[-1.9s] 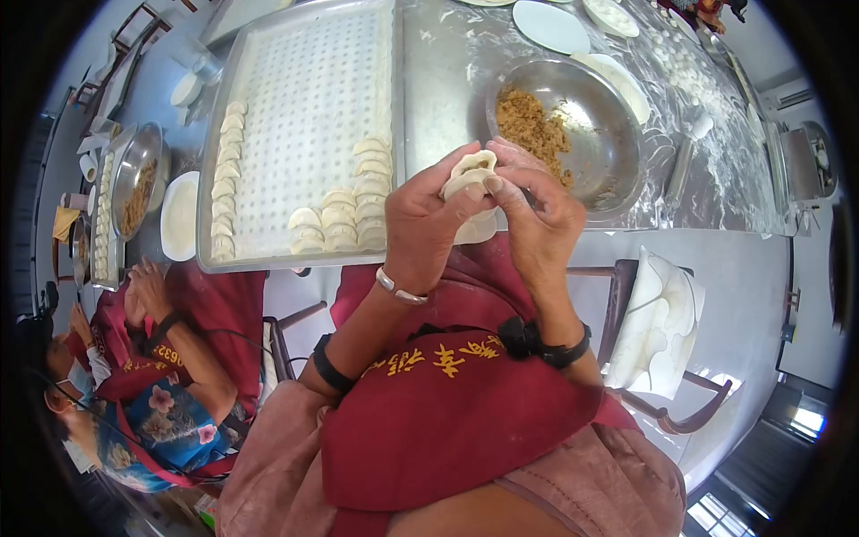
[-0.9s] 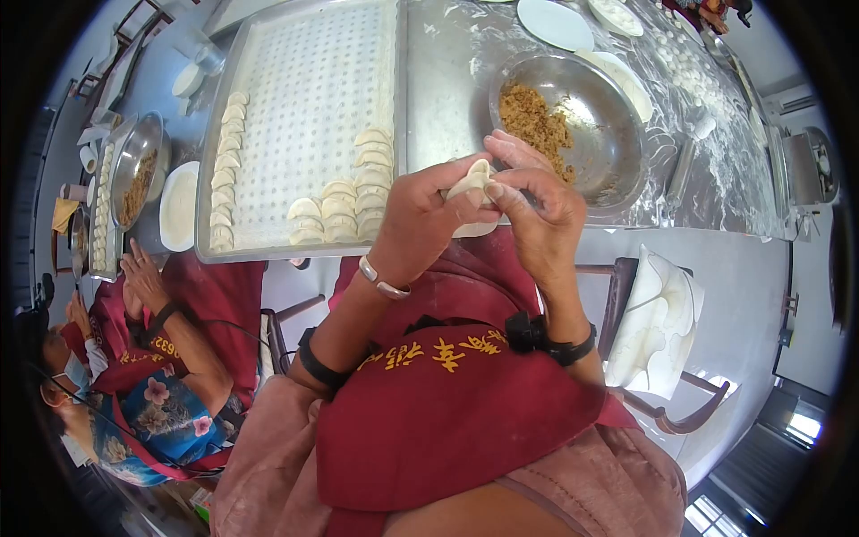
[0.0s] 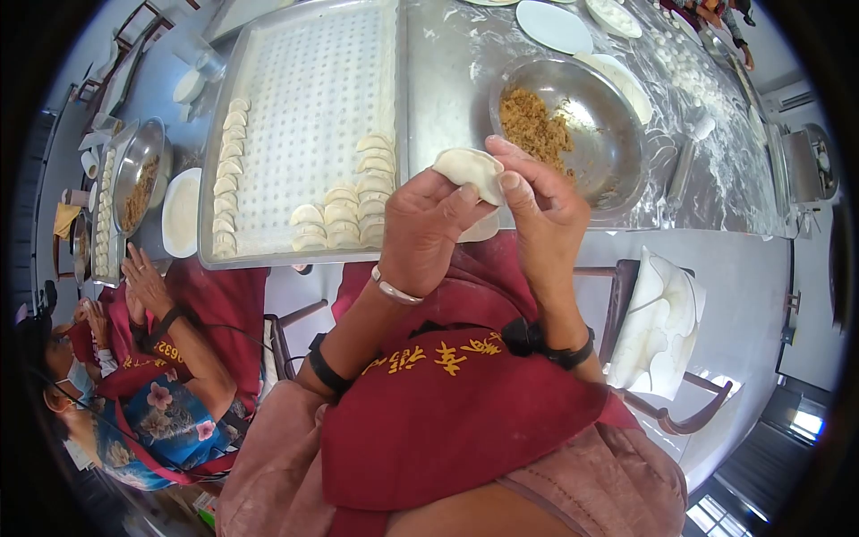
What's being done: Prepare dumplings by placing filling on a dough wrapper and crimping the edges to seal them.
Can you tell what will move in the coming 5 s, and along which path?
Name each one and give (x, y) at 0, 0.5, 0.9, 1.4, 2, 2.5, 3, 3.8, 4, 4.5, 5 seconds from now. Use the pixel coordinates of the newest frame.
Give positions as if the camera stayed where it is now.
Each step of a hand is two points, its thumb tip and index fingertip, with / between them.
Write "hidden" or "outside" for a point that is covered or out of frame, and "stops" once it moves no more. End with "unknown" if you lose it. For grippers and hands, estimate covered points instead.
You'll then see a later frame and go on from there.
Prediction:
crimped dumpling: (470, 172) (472, 171) (476, 183) (471, 184) (474, 191) (477, 198) (480, 198) (477, 213) (480, 202) (478, 207) (476, 251)
left hand: (472, 184)/(482, 160) (476, 190)/(472, 148) (482, 199)/(482, 156) (477, 199)/(474, 159) (484, 202)/(484, 158) (483, 206)/(482, 167) (482, 205)/(484, 166) (481, 216)/(487, 171) (480, 211)/(480, 167) (479, 221)/(484, 170) (475, 236)/(483, 191)
right hand: (499, 176)/(497, 159) (489, 186)/(500, 169) (501, 187)/(502, 172) (488, 199)/(487, 176) (488, 193)/(490, 178) (486, 204)/(488, 173) (493, 195)/(494, 183) (477, 217)/(477, 196) (474, 205)/(476, 187) (468, 217)/(467, 187) (456, 235)/(460, 216)

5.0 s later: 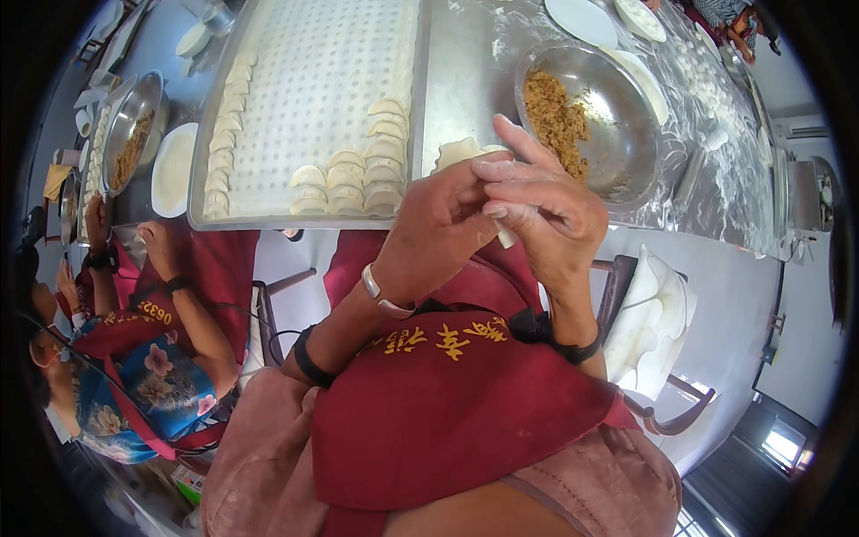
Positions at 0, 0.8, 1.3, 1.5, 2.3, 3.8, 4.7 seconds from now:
crimped dumpling: (503, 228) (498, 205) (494, 190) (494, 177) (488, 183) (488, 183) (484, 194)
left hand: (502, 213)/(513, 167) (496, 221)/(507, 189) (477, 184)/(505, 157) (459, 161)/(498, 140) (455, 156)/(497, 139) (459, 150)/(503, 135) (456, 161)/(503, 146)
right hand: (485, 209)/(491, 190) (479, 224)/(475, 176) (493, 196)/(487, 156) (500, 172)/(495, 125) (487, 182)/(504, 118) (500, 185)/(508, 153) (494, 194)/(502, 155)

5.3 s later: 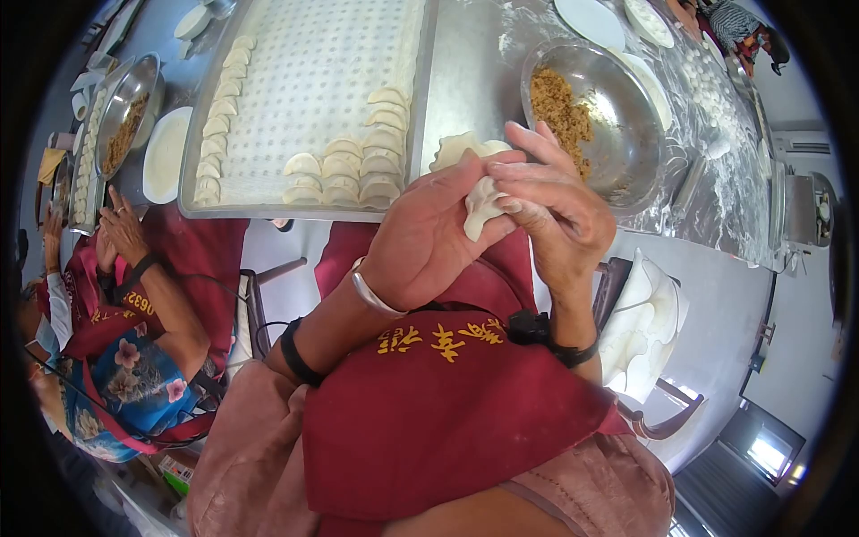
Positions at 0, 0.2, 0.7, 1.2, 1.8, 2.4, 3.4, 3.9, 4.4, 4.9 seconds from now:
crimped dumpling: (485, 204) (490, 204) (478, 220) (475, 232) (507, 198) (502, 225) (495, 213) (484, 192) (477, 177) (447, 167)
left hand: (460, 153)/(516, 152) (452, 155)/(511, 158) (464, 162)/(514, 169) (463, 152)/(524, 170) (511, 217)/(524, 170) (500, 217)/(517, 206) (503, 219)/(512, 195) (494, 210)/(500, 170) (479, 177)/(484, 142) (433, 158)/(448, 142)
right hand: (496, 205)/(502, 186) (496, 215)/(497, 175) (494, 223)/(492, 209) (486, 238)/(489, 225) (514, 191)/(515, 179) (500, 201)/(498, 184) (482, 216)/(481, 179) (479, 213)/(483, 155) (466, 196)/(489, 138) (477, 187)/(487, 144)

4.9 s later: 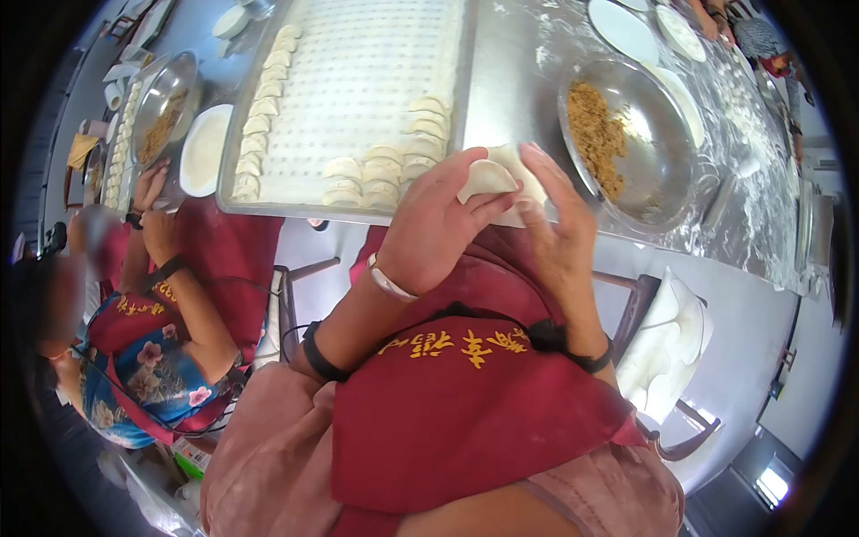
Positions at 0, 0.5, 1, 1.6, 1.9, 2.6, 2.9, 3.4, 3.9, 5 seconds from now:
crimped dumpling: (487, 180) (324, 138) (305, 173) (314, 183) (314, 185) (317, 193) (313, 193) stops
stack of dough wrappers: (514, 176) (514, 176) (514, 176) (514, 176) (514, 176) (514, 176) (514, 176) (498, 179) (498, 186) (506, 213)
left hand: (474, 170)/(488, 154) (326, 147)/(329, 121) (301, 179)/(308, 163) (308, 190)/(318, 172) (308, 194)/(320, 174) (298, 195)/(319, 175) (306, 183)/(315, 163) (493, 239)/(503, 217) (495, 226)/(502, 227) (512, 228)/(511, 215)
right hand: (515, 201)/(526, 159) (550, 218)/(540, 204) (542, 223)/(532, 211) (532, 227)/(525, 213) (533, 228)/(526, 215) (534, 229)/(527, 213) (559, 216)/(561, 196) (514, 170)/(521, 157) (512, 175)/(519, 155) (536, 208)/(536, 178)

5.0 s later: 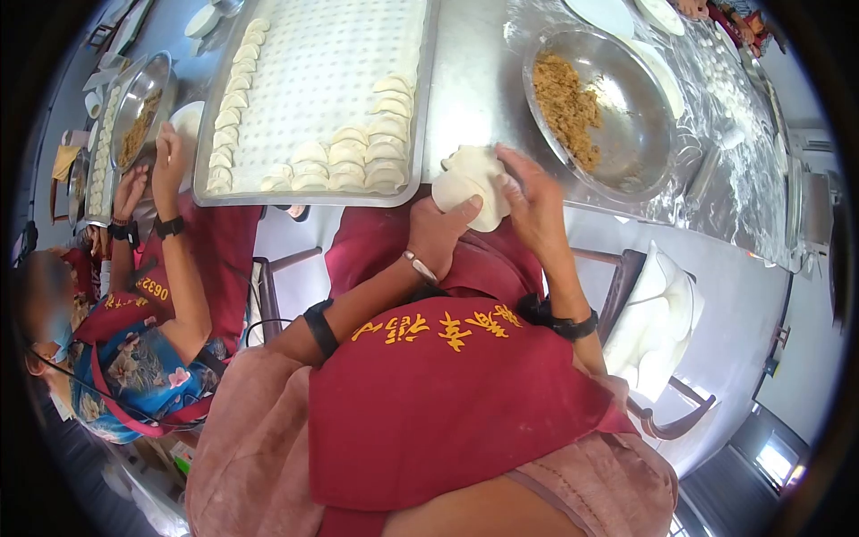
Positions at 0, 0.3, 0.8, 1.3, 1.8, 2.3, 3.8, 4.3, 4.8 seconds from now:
stack of dough wrappers: (472, 185) (477, 196) (491, 189) (499, 183) (498, 182) (504, 181) (507, 133) stops
single round dough wrapper: hidden hidden hidden (490, 178) (482, 184) (485, 210) (503, 193) (505, 212) (496, 195)
metal filling spatula: hidden hidden (572, 159) (572, 159) (572, 159) (572, 159) (572, 159) (584, 158) (605, 137)
left hand: (479, 200)/(478, 188) (488, 211)/(483, 188) (497, 201)/(495, 185) (497, 195)/(499, 177) (494, 196)/(490, 186) (497, 182)/(493, 180) (496, 168)/(518, 175) (503, 203)/(519, 197) (478, 195)/(502, 181)
right hand: (503, 179)/(502, 148) (493, 190)/(483, 170) (531, 172)/(510, 168) (535, 176)/(523, 173) (510, 162)/(509, 160) (527, 172)/(524, 170) (605, 211)/(614, 189) (588, 158)/(590, 145) (623, 135)/(620, 133)

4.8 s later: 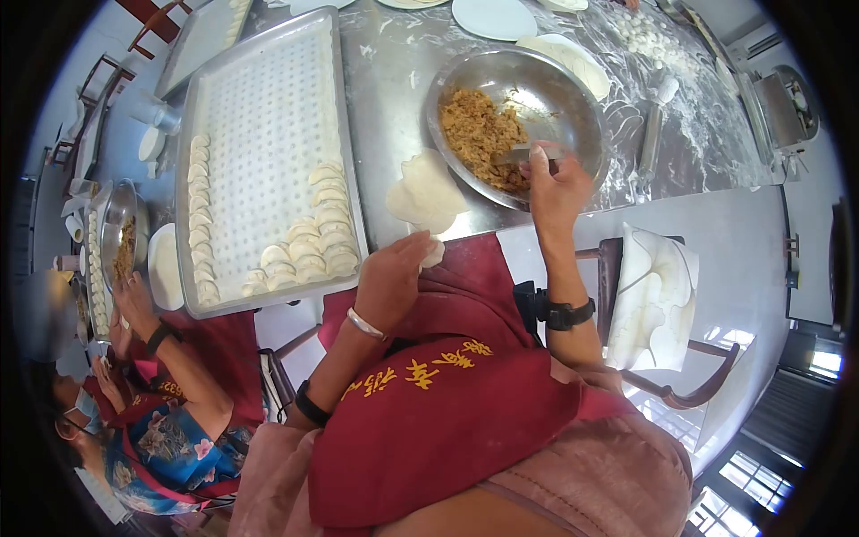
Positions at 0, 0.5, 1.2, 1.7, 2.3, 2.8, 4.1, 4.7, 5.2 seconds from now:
single round dough wrapper: (431, 251) (428, 251) (412, 170) (422, 160) (415, 191) (415, 199) (428, 235) (428, 242) (422, 243)
metal filling spatula: (523, 154) (518, 152) (515, 132) (454, 183) (477, 180) (482, 184) hidden hidden hidden
left hand: (415, 257)/(433, 237) (413, 244)/(430, 228) (391, 163)/(414, 143) (378, 135)/(424, 120) (372, 170)/(422, 157) (378, 178)/(423, 166) (401, 214)/(438, 202) (405, 227)/(441, 215) (398, 209)/(447, 206)
right hand: (536, 148)/(534, 146) (522, 145)/(518, 141) (547, 136)/(538, 130) (476, 216)/(460, 203) (509, 170)/(502, 162) (518, 175)/(512, 165) (447, 242)/(444, 220) (454, 243)/(450, 231) (448, 230)/(446, 220)

